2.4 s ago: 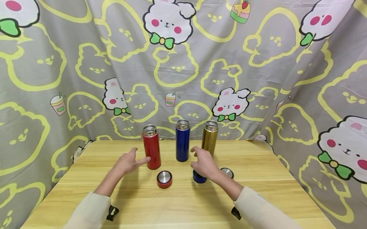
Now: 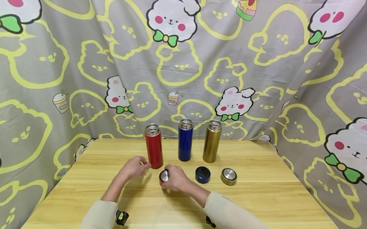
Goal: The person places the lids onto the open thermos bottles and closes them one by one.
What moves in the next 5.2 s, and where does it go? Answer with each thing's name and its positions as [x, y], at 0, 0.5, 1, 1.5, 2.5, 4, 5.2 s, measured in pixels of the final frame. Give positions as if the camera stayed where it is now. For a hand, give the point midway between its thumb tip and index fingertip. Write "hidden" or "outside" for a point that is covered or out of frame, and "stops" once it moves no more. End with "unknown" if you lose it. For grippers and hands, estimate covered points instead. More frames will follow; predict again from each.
red thermos bottle: [154, 148] [154, 148] [154, 148] [154, 148] [154, 148] [167, 157] [173, 161]
red thermos lid with steel top: [165, 177] [171, 171] [182, 165] [193, 160] [197, 161] [195, 160] [199, 152]
left hand: [148, 169] [145, 159] [148, 147] [149, 140] [155, 145] [169, 155] [176, 159]
right hand: [163, 181] [170, 175] [180, 167] [191, 163] [195, 164] [193, 164] [197, 153]

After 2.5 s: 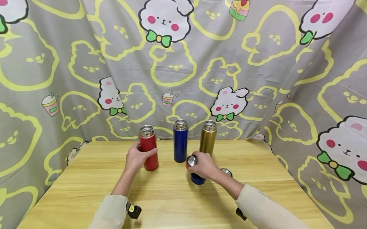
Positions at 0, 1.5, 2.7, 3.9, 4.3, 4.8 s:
red thermos bottle: [149, 150] [162, 159] [168, 162] stops
red thermos lid with steel top: [192, 162] [190, 161] [194, 153] [177, 129] [169, 132] [165, 136]
left hand: [150, 147] [164, 156] [171, 160] stops
right hand: [190, 165] [188, 165] [192, 154] [173, 132] [165, 134] [161, 138]

